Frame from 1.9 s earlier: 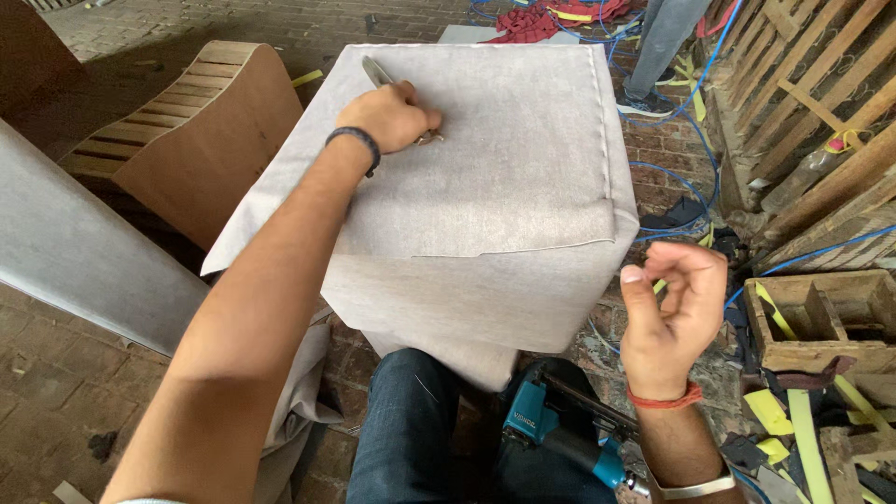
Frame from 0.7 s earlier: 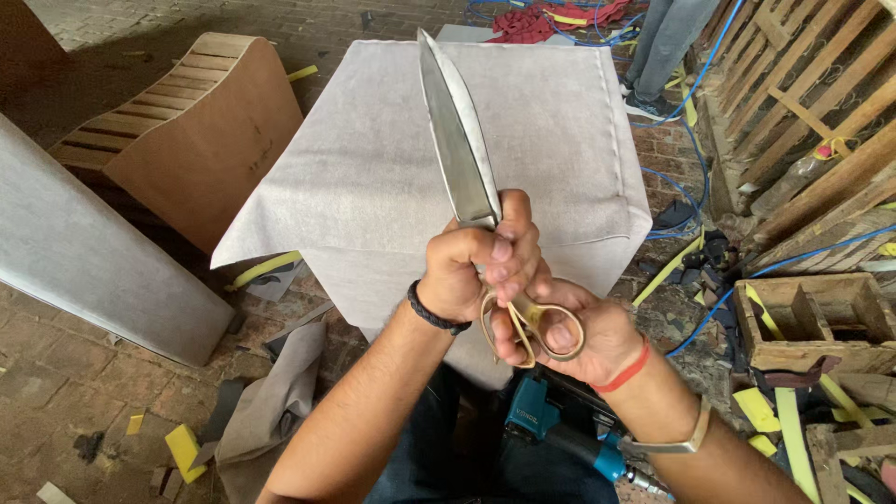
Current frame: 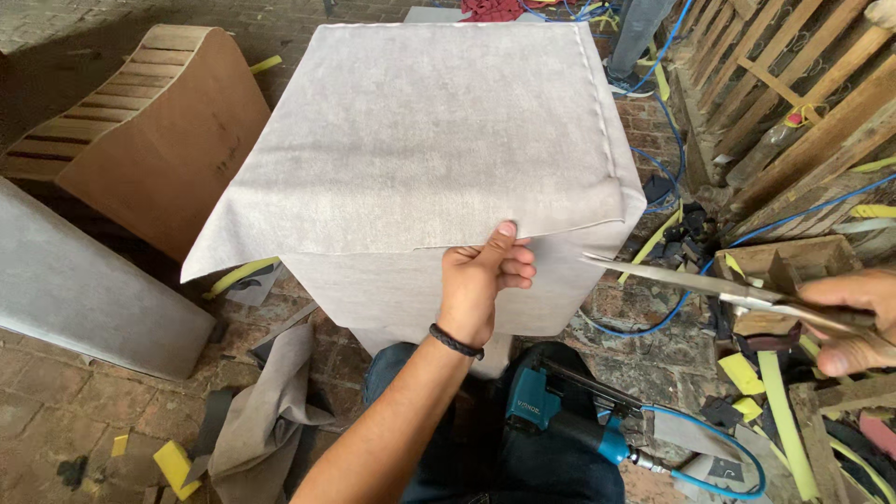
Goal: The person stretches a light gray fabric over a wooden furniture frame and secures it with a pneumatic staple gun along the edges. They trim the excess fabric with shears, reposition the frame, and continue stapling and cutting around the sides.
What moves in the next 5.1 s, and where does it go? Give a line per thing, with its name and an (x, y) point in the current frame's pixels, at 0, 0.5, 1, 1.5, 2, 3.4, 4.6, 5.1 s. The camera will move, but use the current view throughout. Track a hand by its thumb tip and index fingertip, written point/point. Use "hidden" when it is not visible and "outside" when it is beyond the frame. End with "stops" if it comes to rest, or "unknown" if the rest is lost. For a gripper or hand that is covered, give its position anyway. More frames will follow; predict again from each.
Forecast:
large brass-handled shears: (749, 295) (644, 258) (606, 238) (510, 231) (443, 237) (293, 231) (540, 92) (536, 106)
light gray fabric sheet: (441, 140) (445, 138) (436, 135) (426, 130) (430, 124) (414, 117) (435, 121) (451, 125)
wide gray fabric offcut: hidden hidden (528, 251) (517, 265) (492, 274) (355, 268) (285, 383) (285, 383)
left hand: (506, 227)/(524, 246) (515, 239)/(530, 254) (527, 254)/(534, 273) (532, 296)/(530, 307) (514, 340)/(502, 335) (383, 283)/(380, 315) (567, 235)/(555, 179) (577, 232)/(602, 208)
right hand: (810, 370)/(784, 339) (702, 321)/(723, 299) (653, 294)/(673, 275) (556, 285)/(575, 272) (476, 281)/(513, 272) (303, 260)/(367, 265) (553, 146)/(605, 138) (570, 150)/(576, 124)

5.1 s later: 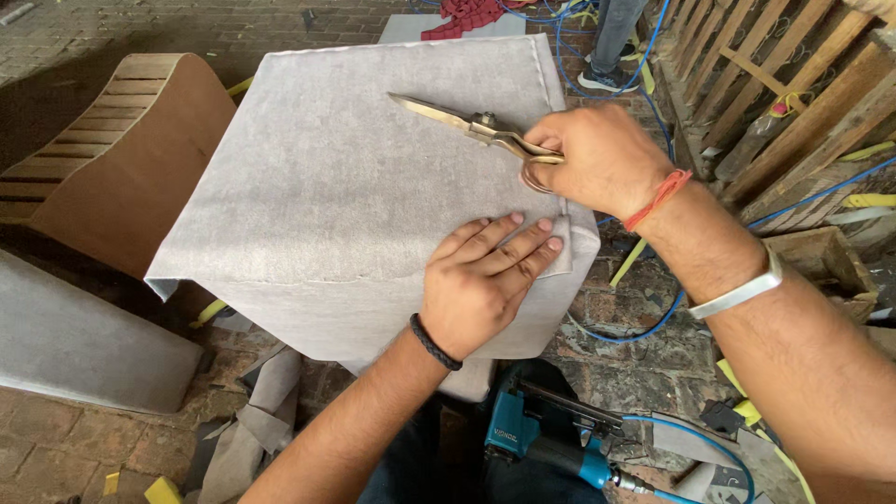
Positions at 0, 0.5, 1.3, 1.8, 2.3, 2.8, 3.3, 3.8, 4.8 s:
large brass-handled shears: (486, 130) (722, 238) (656, 271) (644, 267) (657, 263) (610, 260) (561, 255) (543, 130) (446, 108)
light gray fabric sheet: (392, 161) (394, 162) (397, 158) (391, 151) (395, 154) (398, 151) (398, 150) (398, 150) (387, 138)
thin gray fabric strip: hidden hidden hidden hidden (550, 279) (537, 286) (531, 311) (393, 384) (393, 384)
left hand: (532, 263)/(554, 239) (554, 276)/(572, 277) (563, 270)/(584, 288) (571, 273)/(592, 294) (573, 290)/(589, 309) (583, 318)/(578, 340) (540, 330)/(540, 349) (254, 291)/(263, 285) (374, 194)/(371, 182)
right hand: (523, 174)/(530, 146) (743, 323)/(772, 320) (733, 327)/(739, 297) (725, 314)/(727, 290) (737, 309)/(752, 288) (664, 312)/(688, 292) (620, 305)/(653, 279) (596, 191)/(620, 182) (398, 209)/(409, 187)

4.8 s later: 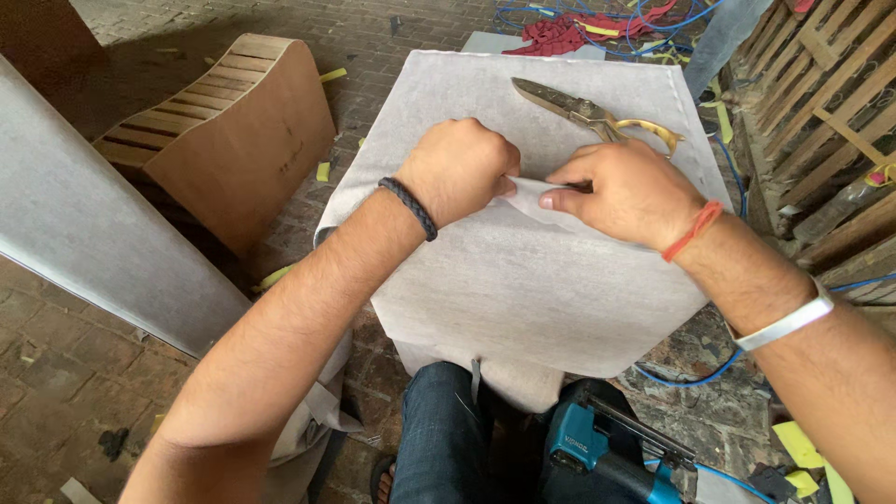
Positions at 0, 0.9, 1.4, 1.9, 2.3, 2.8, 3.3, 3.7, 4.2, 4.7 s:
blue pneumatic staple gun: (605, 448) (605, 448) (605, 448) (605, 448) (605, 448) (605, 448) (603, 445) (731, 281) (620, 219) (699, 274)
light gray fabric sheet: (532, 140) (531, 143) (530, 143) (536, 142) (537, 141) (530, 148) (520, 148) (507, 142) (477, 143) (495, 147)
left hand: (508, 190)/(506, 178) (502, 224)/(521, 201) (495, 231)/(516, 211) (481, 206)/(506, 194) (500, 222)/(522, 208) (498, 274)/(520, 214) (512, 295)/(531, 222) (512, 276)/(537, 217) (512, 270)/(536, 231) (506, 280)/(532, 220)
right hand: (540, 206)/(548, 188) (564, 223)/(545, 214) (569, 229)/(546, 224) (554, 213)/(540, 204) (564, 229)/(539, 225) (576, 354)/(564, 339) (595, 477)/(611, 423) (694, 312)/(704, 313) (585, 197)/(588, 231) (649, 317)/(687, 329)

